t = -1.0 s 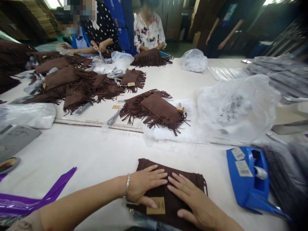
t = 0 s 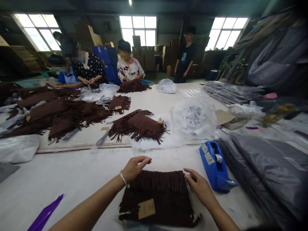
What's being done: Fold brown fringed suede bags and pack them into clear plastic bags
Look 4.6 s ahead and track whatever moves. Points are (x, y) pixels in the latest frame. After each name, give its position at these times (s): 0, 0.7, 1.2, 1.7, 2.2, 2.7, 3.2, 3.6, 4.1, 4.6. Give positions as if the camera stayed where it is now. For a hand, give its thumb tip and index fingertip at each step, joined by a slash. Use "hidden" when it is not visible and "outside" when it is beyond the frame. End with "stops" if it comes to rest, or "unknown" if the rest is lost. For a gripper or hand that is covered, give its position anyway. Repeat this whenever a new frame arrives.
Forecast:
clear plastic packing bag: (152, 145) (154, 143) (155, 147) (157, 155) (157, 166) (163, 171) (185, 167) (183, 168) (191, 161) (176, 167)
left hand: (149, 160)/(151, 163) (149, 145)/(149, 147) (150, 147)/(150, 146) (154, 145)/(153, 142) (138, 158)/(138, 163) (153, 189)/(146, 187) (150, 173)/(145, 177) (147, 161)/(147, 167) (153, 156)/(155, 157) (141, 154)/(143, 153)
right hand: (186, 175)/(184, 170) (171, 152)/(168, 150) (166, 154)/(162, 155) (179, 165)/(176, 166) (170, 186)/(165, 181) (162, 178)/(161, 175) (156, 171)/(158, 173) (159, 166)/(162, 170) (159, 161)/(161, 155) (168, 162)/(170, 158)

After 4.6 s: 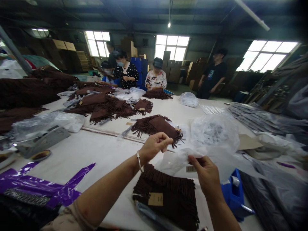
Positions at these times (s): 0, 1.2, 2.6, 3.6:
clear plastic packing bag: (195, 164) (189, 140) (190, 142) (190, 150)
left hand: (173, 142)/(172, 144) (155, 132)/(156, 133) (171, 135)/(178, 130) (165, 151)/(167, 151)
right hand: (189, 158)/(189, 157) (179, 161)/(174, 158) (177, 143)/(175, 142) (208, 175)/(205, 171)

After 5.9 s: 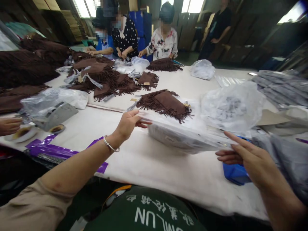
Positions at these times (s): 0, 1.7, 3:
brown fringed suede bag: (178, 136) (163, 144) (169, 145)
clear plastic packing bag: (182, 133) (166, 152) (166, 154)
right hand: (231, 144)/(226, 135) (190, 186)/(198, 173) (193, 185)/(181, 176)

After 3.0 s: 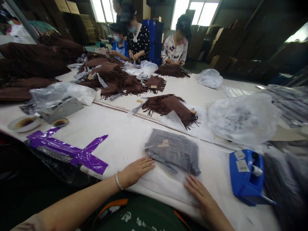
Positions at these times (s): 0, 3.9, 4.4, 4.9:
clear plastic packing bag: (171, 160) (174, 159) (178, 159) (176, 167)
left hand: (141, 172)/(155, 168) (151, 166)/(156, 165) (156, 165)/(163, 161) (153, 189)/(161, 186)
right hand: (199, 199)/(186, 187) (240, 128)/(247, 115) unknown

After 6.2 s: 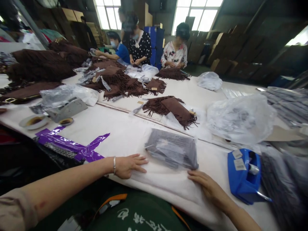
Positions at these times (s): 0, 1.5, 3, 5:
brown fringed suede bag: (172, 149) (168, 162) (170, 165) (163, 165)
clear plastic packing bag: (171, 159) (169, 166) (168, 168) (163, 167)
left hand: (127, 172)/(147, 172) (166, 160)/(164, 160) (164, 160)/(162, 160) (147, 155)/(145, 156)
right hand: (200, 182)/(188, 177) (214, 185)/(210, 191) unknown

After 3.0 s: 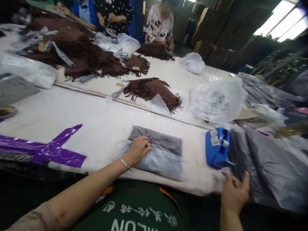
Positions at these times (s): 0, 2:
brown fringed suede bag: (156, 151) (149, 152)
left hand: (151, 148)/(148, 147) (131, 145)/(129, 145)

